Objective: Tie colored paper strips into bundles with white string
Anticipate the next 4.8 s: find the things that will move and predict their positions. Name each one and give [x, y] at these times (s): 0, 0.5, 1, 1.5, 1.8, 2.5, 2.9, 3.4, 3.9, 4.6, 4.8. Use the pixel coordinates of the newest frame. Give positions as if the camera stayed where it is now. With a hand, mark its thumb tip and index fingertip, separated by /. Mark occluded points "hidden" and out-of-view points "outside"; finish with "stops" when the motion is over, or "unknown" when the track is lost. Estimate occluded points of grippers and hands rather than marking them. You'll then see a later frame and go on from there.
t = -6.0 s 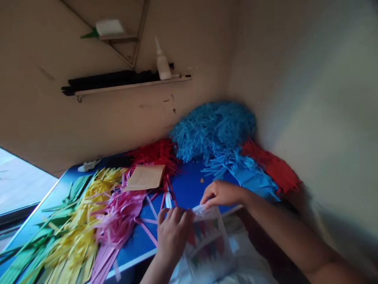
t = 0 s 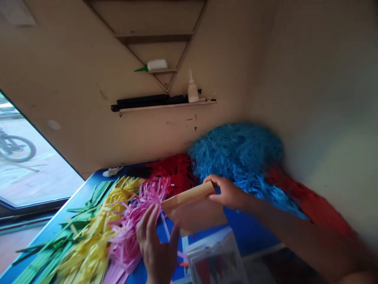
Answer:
clear plastic packet with bunting label: [214, 260] [214, 260] [214, 260] [214, 260] [214, 260] [214, 260] [214, 260] [214, 260] [214, 260] [227, 272] outside
brown paper sheet: [195, 210] [207, 218] [205, 222] [205, 223] [208, 226] [205, 225] [202, 224] [200, 219] [199, 222] [194, 207] [194, 207]
left hand: [178, 221]/[164, 206] [195, 208]/[193, 203] [199, 204]/[198, 207] [201, 205]/[201, 208] [204, 208]/[205, 209] [203, 205]/[202, 210] [204, 202]/[202, 207] [198, 199]/[195, 201] [201, 201]/[199, 204] [221, 260]/[215, 237] [221, 279]/[226, 261]
right hand: [210, 197]/[203, 186] [210, 197]/[207, 193] [204, 202]/[201, 202] [205, 207]/[203, 204] [207, 209]/[209, 209] [215, 210]/[210, 212] [211, 207]/[206, 200] [217, 213]/[214, 214] [208, 203]/[204, 204] [234, 248]/[234, 209] [249, 266]/[248, 220]

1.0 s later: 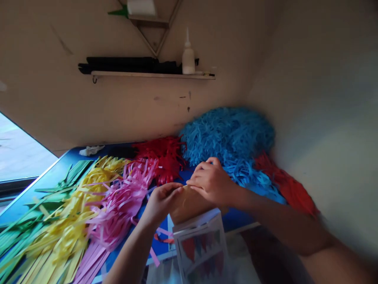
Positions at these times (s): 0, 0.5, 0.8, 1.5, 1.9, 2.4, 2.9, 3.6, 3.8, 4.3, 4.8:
clear plastic packet with bunting label: [201, 248] [201, 248] [201, 248] [201, 248] [201, 248] [201, 248] [201, 248] [209, 251] [227, 266] [250, 281] [241, 275]
brown paper sheet: [190, 204] [191, 205] [193, 208] [190, 206] [188, 205] [186, 200] [185, 203] [181, 189] stops
left hand: [186, 188]/[185, 190] [188, 189]/[187, 192] [191, 192]/[192, 193] [190, 189]/[189, 193] [191, 186]/[188, 190] [185, 183]/[182, 184] [188, 185]/[186, 188] [203, 240]/[200, 219] [203, 257]/[209, 241] outside/[229, 273] [213, 274]/[223, 264]
right hand: [191, 186]/[188, 186] [192, 191]/[191, 187] [194, 192]/[196, 192] [203, 195]/[197, 196] [199, 191]/[194, 184] [205, 198]/[202, 199] [196, 188]/[192, 188] [217, 228]/[220, 193] [230, 245]/[234, 203] [247, 269]/[245, 212] outside/[274, 246]

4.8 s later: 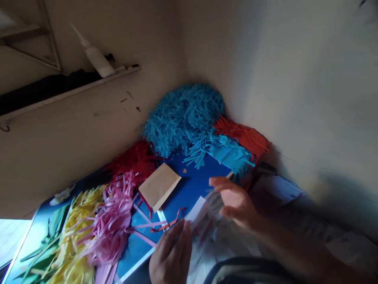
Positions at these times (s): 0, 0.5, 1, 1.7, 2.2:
clear plastic packet with bunting label: [201, 225] [193, 219] stops
right hand: [220, 217]/[213, 194] [195, 227]/[198, 225] [195, 228]/[201, 220] [195, 225]/[203, 217] [196, 225]/[203, 217]

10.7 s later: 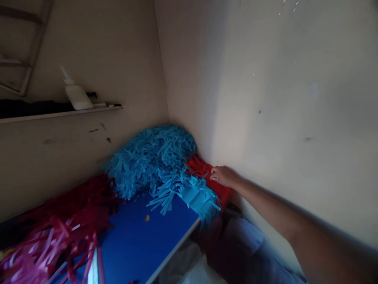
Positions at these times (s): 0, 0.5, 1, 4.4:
orange fringed paper sheet: [214, 181] [213, 161] [205, 189] [156, 259]
right hand: [212, 177]/[211, 178] [206, 133]/[205, 135] [150, 158]/[146, 161] [199, 220]/[201, 230]

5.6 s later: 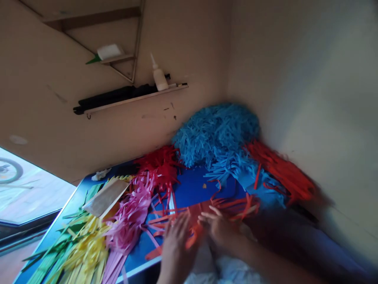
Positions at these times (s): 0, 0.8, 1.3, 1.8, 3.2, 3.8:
orange fringed paper sheet: [200, 219] [201, 218] [199, 214] [199, 215] [196, 211] [196, 210]
left hand: [188, 232]/[186, 215] [193, 232]/[199, 223] [184, 217]/[187, 221] [186, 214]/[186, 221] [186, 217]/[192, 217] [186, 209]/[185, 220]
right hand: [205, 233]/[196, 226] [213, 223]/[209, 225] [208, 206]/[210, 209] [208, 205]/[210, 208] [206, 210]/[208, 211] [205, 202]/[209, 204]

